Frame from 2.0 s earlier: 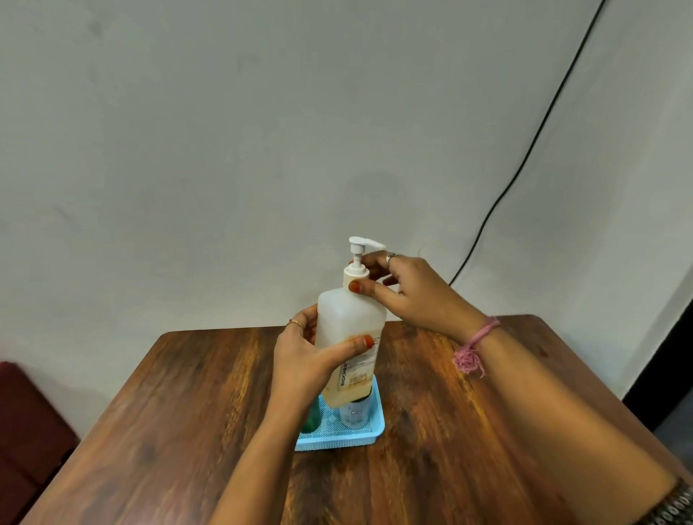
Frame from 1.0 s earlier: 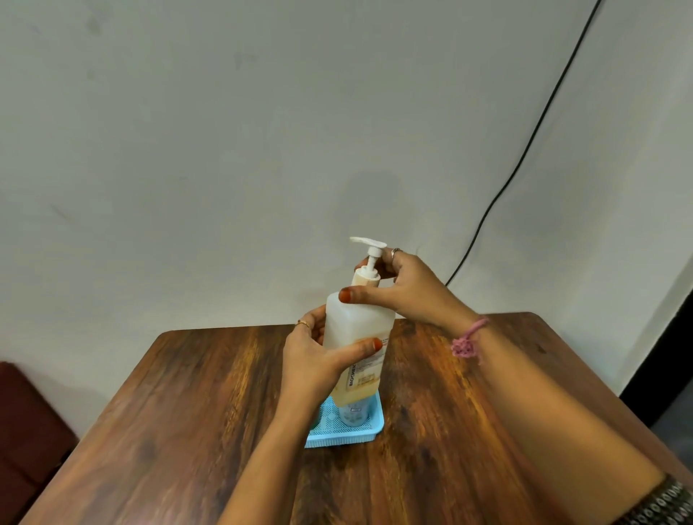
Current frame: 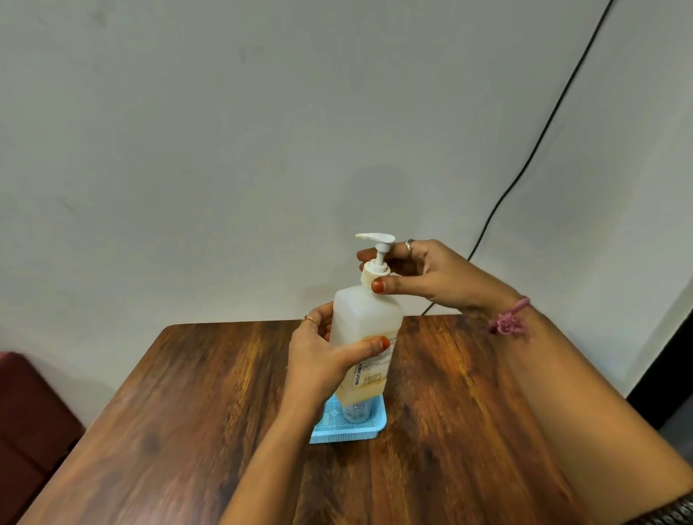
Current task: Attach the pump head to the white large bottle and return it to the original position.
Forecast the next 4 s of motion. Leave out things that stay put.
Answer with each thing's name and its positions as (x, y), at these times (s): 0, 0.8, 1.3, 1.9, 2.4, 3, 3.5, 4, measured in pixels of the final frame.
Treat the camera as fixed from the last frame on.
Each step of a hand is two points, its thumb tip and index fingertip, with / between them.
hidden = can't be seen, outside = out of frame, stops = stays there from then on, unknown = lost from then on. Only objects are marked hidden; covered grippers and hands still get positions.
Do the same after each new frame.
large white translucent bottle: (365, 341) (367, 342) (364, 343) (362, 343) (357, 344) (351, 345) (360, 349) (361, 349)
white pump head: (380, 259) (380, 261) (374, 264) (371, 259) (367, 264) (359, 265) (372, 267) (373, 265)
left hand: (383, 339)/(342, 301) (385, 341)/(343, 303) (382, 342)/(341, 305) (380, 343)/(338, 305) (374, 341)/(332, 304) (368, 343)/(325, 305) (378, 347)/(335, 308) (379, 348)/(337, 309)
right hand: (375, 286)/(361, 257) (369, 288)/(365, 258) (370, 294)/(361, 263) (367, 287)/(357, 260) (358, 289)/(355, 263) (351, 293)/(351, 266) (355, 292)/(361, 265) (357, 292)/(359, 265)

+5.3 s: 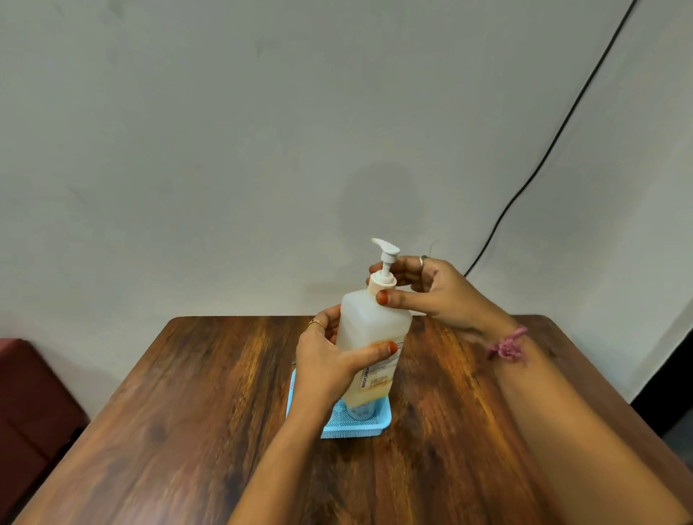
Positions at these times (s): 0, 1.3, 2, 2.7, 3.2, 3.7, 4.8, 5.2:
large white translucent bottle: (372, 345) (374, 345) (386, 351) (383, 358) (375, 360) (364, 360) (507, 332) (567, 329)
white pump head: (386, 268) (385, 270) (398, 271) (391, 276) (381, 280) (361, 280) (516, 284) (567, 291)
left hand: (391, 345)/(350, 305) (394, 342)/(349, 305) (407, 350)/(362, 313) (403, 363)/(362, 321) (396, 364)/(354, 324) (377, 365)/(348, 330) (511, 336)/(488, 302) (574, 331)/(548, 308)
right hand: (380, 301)/(372, 270) (373, 294)/(379, 271) (377, 297)/(383, 267) (383, 302)/(371, 280) (367, 304)/(368, 283) (390, 332)/(389, 284) (525, 335)/(524, 303) (585, 330)/(580, 306)

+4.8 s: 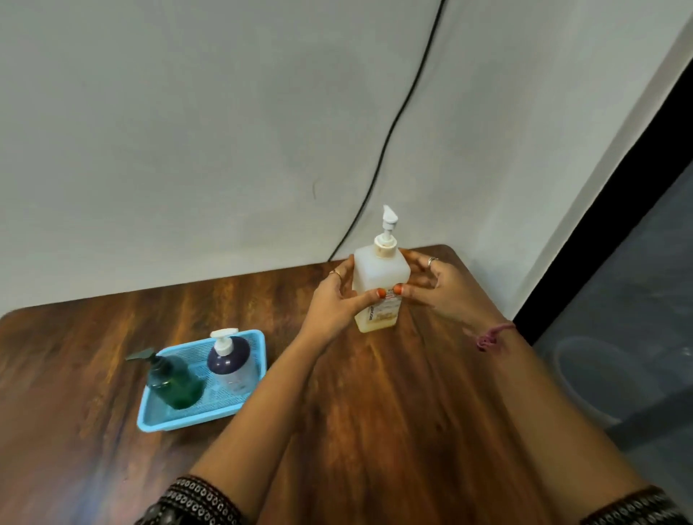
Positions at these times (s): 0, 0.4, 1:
large white translucent bottle: (380, 287) (455, 266) (463, 255)
white pump head: (388, 232) (455, 226) (463, 226)
left hand: (382, 292)/(362, 254) (460, 268)/(438, 247) (465, 259)/(447, 241)
right hand: (397, 288)/(399, 251) (470, 265)/(467, 240) (477, 255)/(476, 239)

